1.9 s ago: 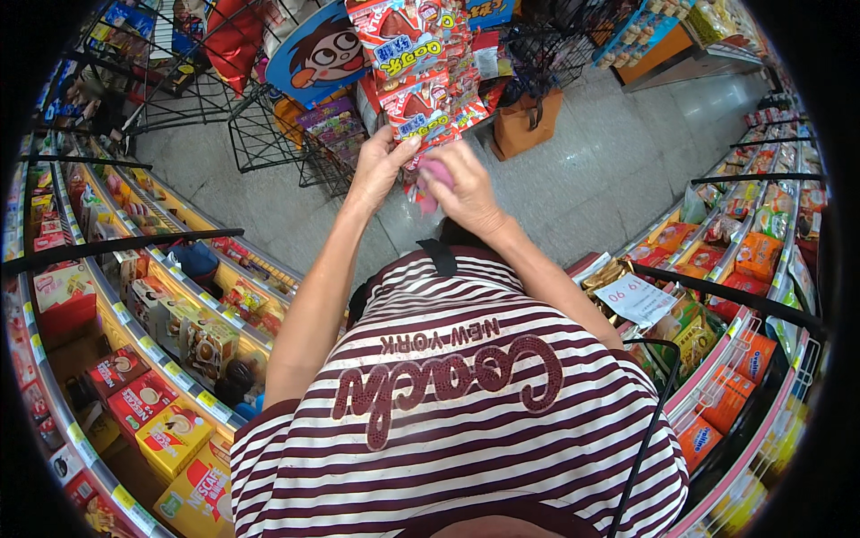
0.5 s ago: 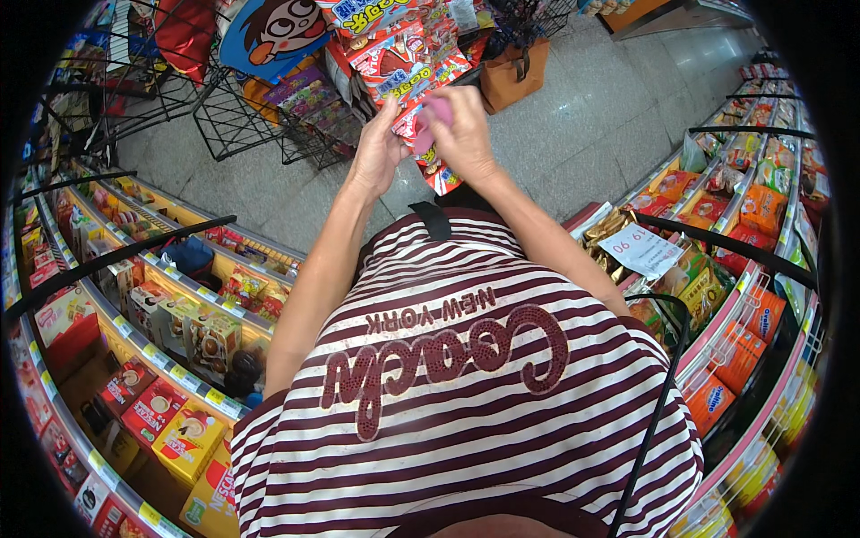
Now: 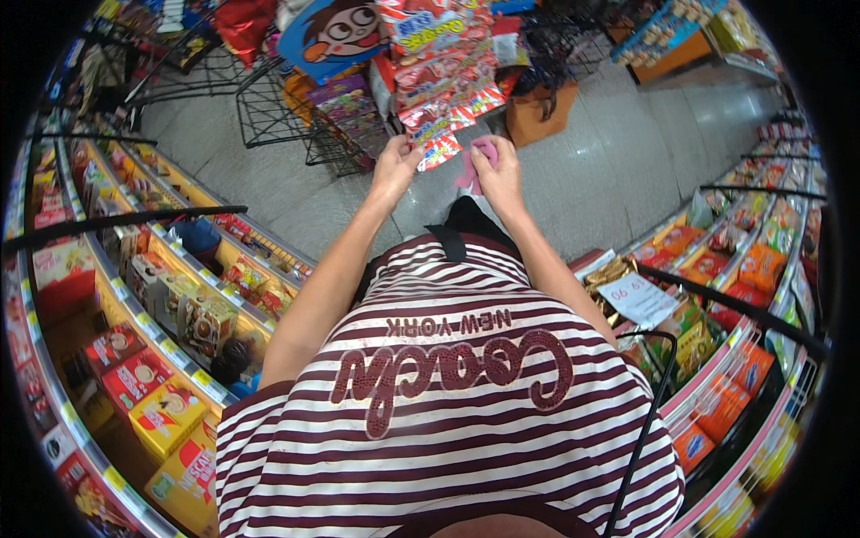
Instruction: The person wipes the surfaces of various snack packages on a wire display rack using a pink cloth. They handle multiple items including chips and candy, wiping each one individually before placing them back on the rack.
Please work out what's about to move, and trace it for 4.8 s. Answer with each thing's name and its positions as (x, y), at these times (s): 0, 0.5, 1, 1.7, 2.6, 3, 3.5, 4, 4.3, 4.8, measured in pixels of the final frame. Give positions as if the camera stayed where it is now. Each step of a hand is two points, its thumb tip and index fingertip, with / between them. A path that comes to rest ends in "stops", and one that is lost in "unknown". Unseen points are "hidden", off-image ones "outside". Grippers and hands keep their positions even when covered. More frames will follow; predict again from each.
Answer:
pink cloth: (477, 160) (459, 177) (444, 182) (447, 161) (424, 183) (417, 183) (367, 157) (343, 142) (378, 170) (399, 186)
strip of red candy packets: (430, 70) (361, 83) stops
strip of purple candy packets: (345, 108) (345, 108) (345, 108) (350, 107) (354, 122) (351, 116) (348, 123) (351, 115) (354, 127) (356, 129)
left hand: (422, 146)/(409, 138) (405, 191)/(402, 192) (391, 187)/(390, 186) (340, 116)/(333, 108) (346, 138)/(344, 144) (344, 135)/(341, 144) (334, 133)/(335, 136) (338, 137)/(340, 140) (337, 134)/(339, 140) (344, 132)/(362, 130)
right hand: (474, 150)/(479, 142) (451, 166)/(453, 162) (430, 174)/(432, 172) (432, 155)/(434, 154) (414, 177)/(417, 176) (409, 176)/(412, 171) (361, 164)/(360, 142) (348, 151)/(337, 126) (381, 182)/(374, 154) (391, 183)/(398, 153)

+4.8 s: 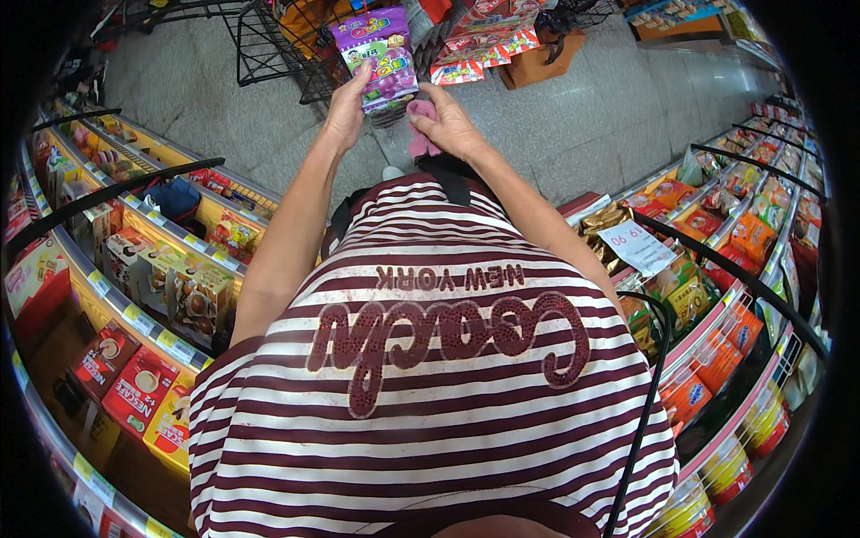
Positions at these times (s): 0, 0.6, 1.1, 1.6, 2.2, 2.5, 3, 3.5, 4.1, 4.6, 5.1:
pink cloth: (422, 124) (436, 131) (441, 131) (414, 134) (372, 147) (352, 145) (295, 137) (240, 123) (187, 76) (203, 51) (201, 22)
left hand: (365, 63)/(381, 61) (372, 66)/(384, 72) (374, 112)/(371, 114) (343, 206)/(345, 217) (324, 188)/(328, 196) (313, 191)/(317, 198) (288, 123)/(294, 125) (263, 119)/(272, 122) (248, 94)/(251, 103) (223, 81)/(226, 84) (197, 48)/(208, 42)
right hand: (413, 121)/(419, 87) (427, 124)/(435, 108) (430, 125)/(436, 114) (403, 133)/(407, 127) (369, 145)/(366, 141) (348, 142)/(344, 135) (287, 137)/(285, 122) (234, 125)/(231, 109) (182, 74)/(190, 59) (198, 46)/(209, 33) (199, 13)/(216, 2)

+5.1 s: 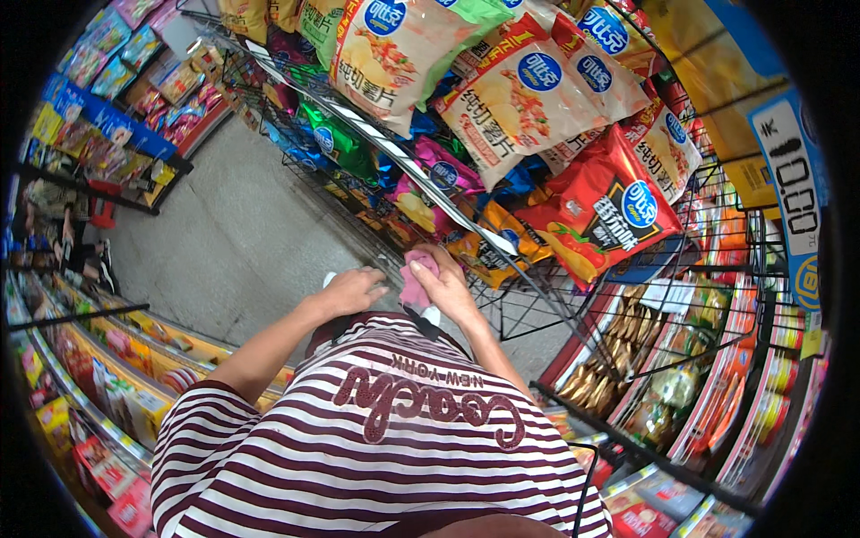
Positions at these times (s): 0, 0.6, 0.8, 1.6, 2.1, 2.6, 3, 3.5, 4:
pink cloth: (418, 276) (365, 254) (372, 259) (358, 221) (463, 238) (486, 246) (500, 251) (495, 257) (383, 255)
yellow chip bag: (494, 247) (494, 247) (494, 247) (494, 247) (494, 247) (494, 247) (486, 248) (473, 230) (357, 226)
left hand: (382, 292)/(379, 280) (291, 510)/(376, 510) outside outside outside/(459, 535) (392, 270)/(398, 258) (383, 265)/(387, 255) (393, 274)/(396, 246) (344, 266)/(358, 179)
right hand: (414, 265)/(417, 247) (362, 245)/(368, 235) (371, 249)/(378, 239) (354, 214)/(358, 205) (464, 229)/(469, 221) (507, 231)/(518, 214) (498, 238)/(506, 235) (492, 254)/(500, 253) (376, 256)/(383, 238)

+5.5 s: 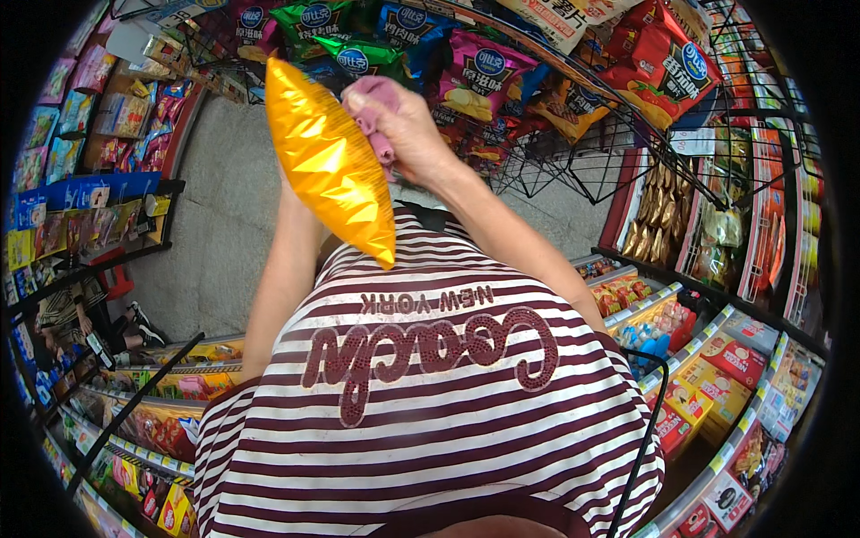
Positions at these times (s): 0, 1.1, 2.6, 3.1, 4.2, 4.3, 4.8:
pink cloth: (375, 110) (399, 136) (381, 145) (368, 135) (419, 195) (423, 197) (453, 197)
yellow chip bag: (331, 159) (291, 139) (264, 156) (241, 198) (364, 127) (381, 124) (521, 119)
left hand: (302, 117)/(327, 106) (223, 159)/(243, 137) (211, 164)/(227, 151) (201, 159)/(218, 146) (295, 100)/(314, 98) (315, 93)/(334, 92) (480, 60)/(483, 61)
right hand: (353, 97)/(352, 98) (399, 100)/(394, 103) (370, 125)/(372, 124) (355, 114)/(354, 113) (408, 189)/(415, 178) (413, 190)/(419, 180) (448, 197)/(454, 189)

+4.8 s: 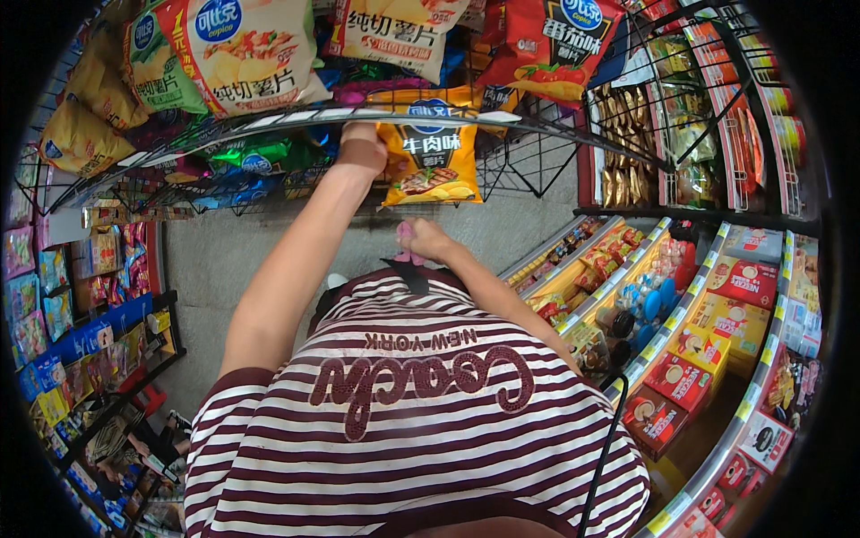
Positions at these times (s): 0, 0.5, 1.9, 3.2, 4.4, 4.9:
pink cloth: (404, 239) (430, 234) (324, 213) hidden (339, 185) (277, 222)
yellow chip bag: (430, 148) (478, 122) stops
magenta chip bag: (370, 94) (370, 94) (370, 94) (372, 128) (302, 195) (257, 252)
left hand: (371, 104)/(375, 102) (450, 100)/(451, 96) (260, 266)/(270, 261) (269, 175)/(278, 175) (264, 203)/(256, 166) (219, 241)/(236, 231)
right hand: (399, 243)/(404, 230) (419, 234)/(427, 226) (309, 203)/(315, 196) (387, 109)/(390, 106) (327, 178)/(321, 166) (264, 222)/(257, 206)

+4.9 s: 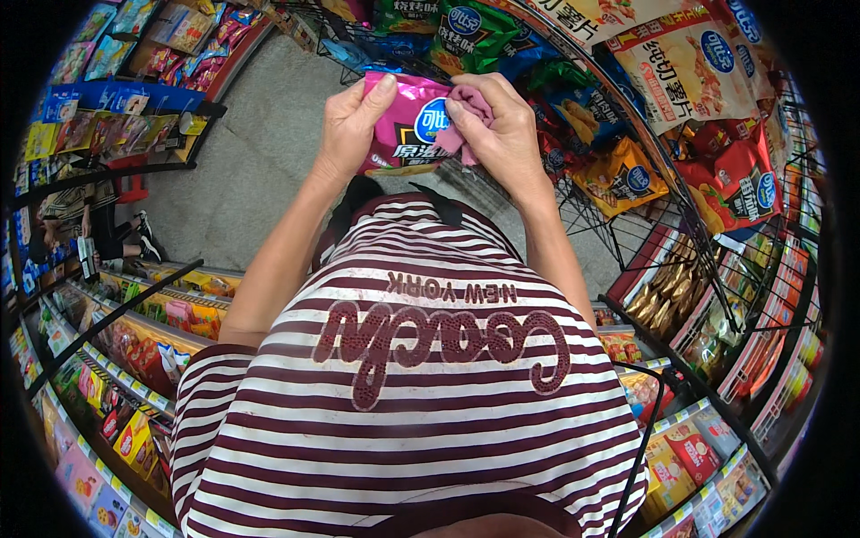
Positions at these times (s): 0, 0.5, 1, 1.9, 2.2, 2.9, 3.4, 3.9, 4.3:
pink cloth: (465, 117) (310, 79) (363, 77) (299, 167) (306, 152) (333, 127) (343, 109) (336, 63) (282, 100)
magenta chip bag: (410, 124) (310, 105) (255, 84) (260, 80) (265, 74) (282, 63) (277, 64) (294, 67) (320, 62)
left hand: (389, 83)/(408, 88) (272, 63)/(296, 61) (199, 67)/(220, 56) (209, 68)/(232, 54) (187, 87)/(211, 63) (208, 72)/(230, 60) (212, 77)/(235, 65) (252, 72)/(275, 68) (277, 71)/(296, 71)
right hand: (453, 106)/(458, 87) (301, 95)/(312, 53) (352, 63)/(362, 46) (287, 127)/(282, 120) (301, 112)/(296, 103) (345, 86)/(337, 83) (348, 79)/(347, 72) (337, 71)/(345, 48) (293, 112)/(283, 91)

